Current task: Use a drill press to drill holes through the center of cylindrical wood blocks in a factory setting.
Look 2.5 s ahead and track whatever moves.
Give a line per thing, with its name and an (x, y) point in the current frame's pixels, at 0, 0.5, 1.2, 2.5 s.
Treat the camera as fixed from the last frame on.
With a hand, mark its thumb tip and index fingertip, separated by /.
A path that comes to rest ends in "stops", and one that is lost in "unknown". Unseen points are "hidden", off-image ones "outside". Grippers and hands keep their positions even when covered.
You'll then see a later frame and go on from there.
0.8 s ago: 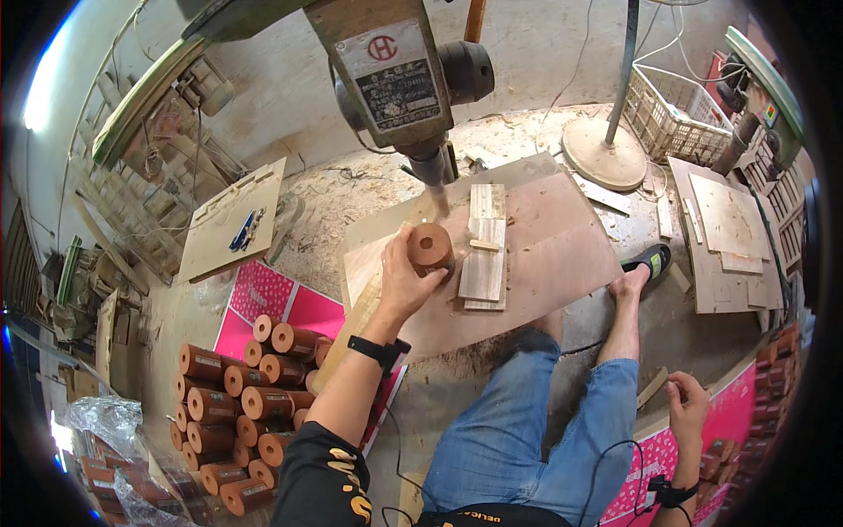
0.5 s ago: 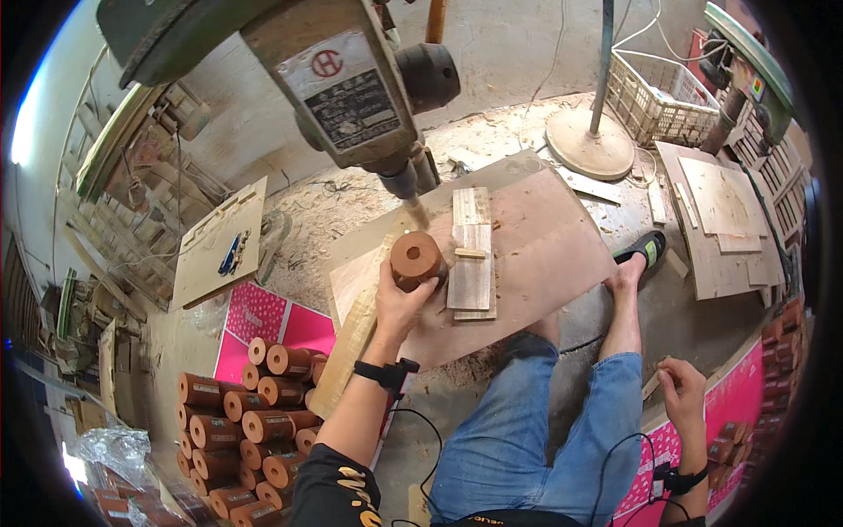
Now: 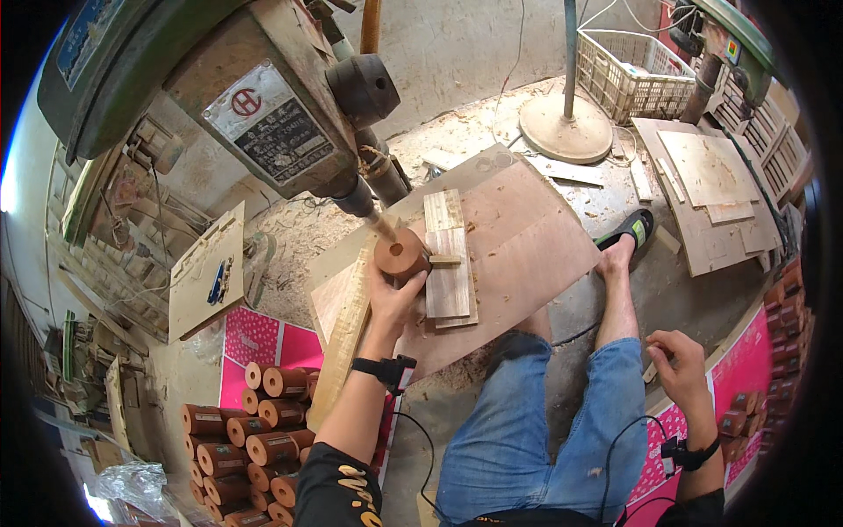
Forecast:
long pale wooden slat: (346, 332) (346, 332) (423, 345) (427, 328)
drill press feed handle: (370, 26) (370, 26) (373, 12) (427, 45)
left hand: (424, 274)/(390, 247) (422, 282)/(390, 257) (447, 400)/(446, 411) (465, 392)/(451, 392)
right hand: (654, 350)/(655, 340) (630, 314)/(630, 301) outside/(362, 1) (418, 39)/(405, 20)

